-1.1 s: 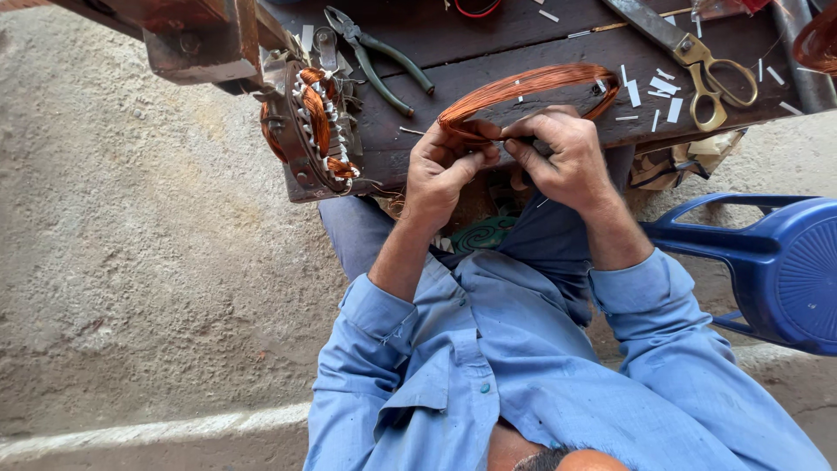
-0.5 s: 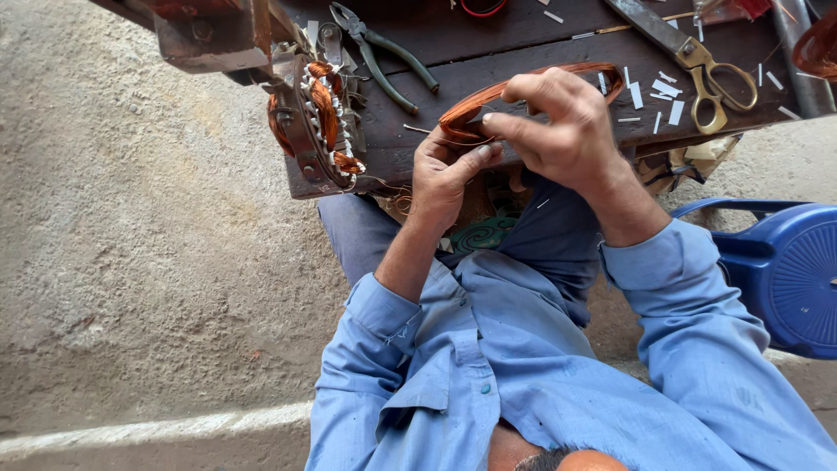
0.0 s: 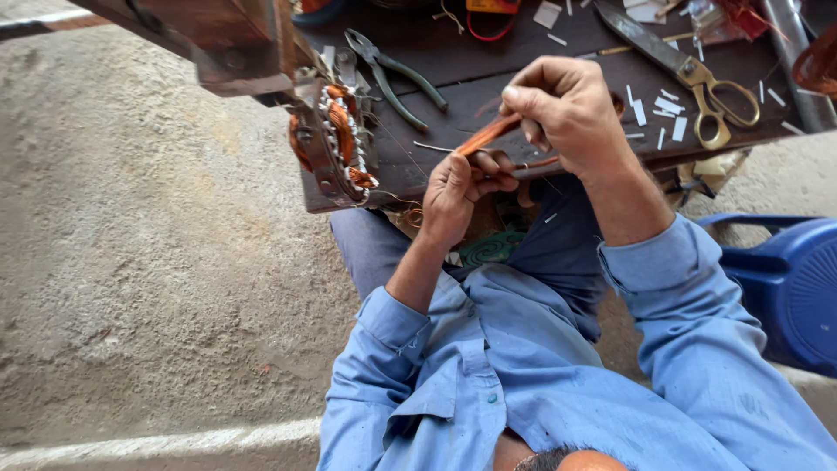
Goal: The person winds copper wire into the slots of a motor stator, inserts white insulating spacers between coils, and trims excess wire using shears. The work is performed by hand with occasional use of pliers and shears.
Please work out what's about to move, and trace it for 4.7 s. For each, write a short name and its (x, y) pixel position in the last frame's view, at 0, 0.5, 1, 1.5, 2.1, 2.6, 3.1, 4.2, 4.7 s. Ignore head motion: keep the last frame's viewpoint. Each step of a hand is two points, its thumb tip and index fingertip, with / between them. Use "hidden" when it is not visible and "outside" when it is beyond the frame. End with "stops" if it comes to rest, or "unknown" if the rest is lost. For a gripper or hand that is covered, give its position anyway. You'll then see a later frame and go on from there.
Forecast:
copper wire coil loop: (517, 131) (529, 140) (533, 136) (522, 139) (510, 144) (504, 123) (515, 130) (446, 110) (446, 117)
left hand: (455, 160)/(489, 166) (452, 163)/(482, 178) (445, 174)/(475, 187) (433, 185)/(460, 195) (424, 174)/(452, 188) (408, 171)/(436, 182) (406, 165)/(426, 188) (309, 214)/(307, 206) (315, 176)/(313, 162)
right hand: (514, 89)/(512, 97) (527, 80)/(521, 89) (576, 39)/(569, 47) (562, 110)/(527, 74) (514, 83)/(524, 73) (472, 186)/(467, 164) (469, 180)/(475, 173) (385, 161)/(392, 149) (381, 158)/(388, 149)

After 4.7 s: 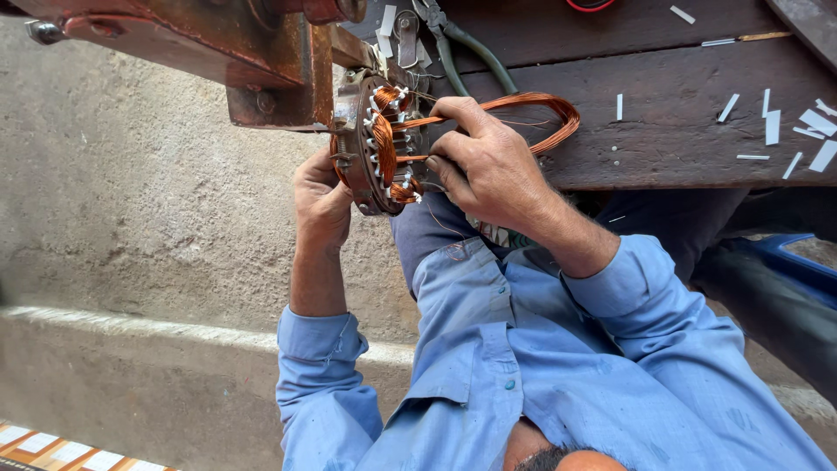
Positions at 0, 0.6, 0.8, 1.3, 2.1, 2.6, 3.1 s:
left hand: (362, 171)/(362, 152) (386, 167)/(383, 153) (380, 160)/(379, 142) (391, 172)/(382, 152) (377, 162)/(373, 143) (374, 160)/(369, 146) (361, 168)/(355, 147)
right hand: (430, 166)/(438, 155) (418, 178)/(418, 151) (417, 172)/(421, 153) (419, 172)/(423, 154) (419, 172)/(419, 154) (425, 170)/(423, 156) (425, 170)/(428, 158)

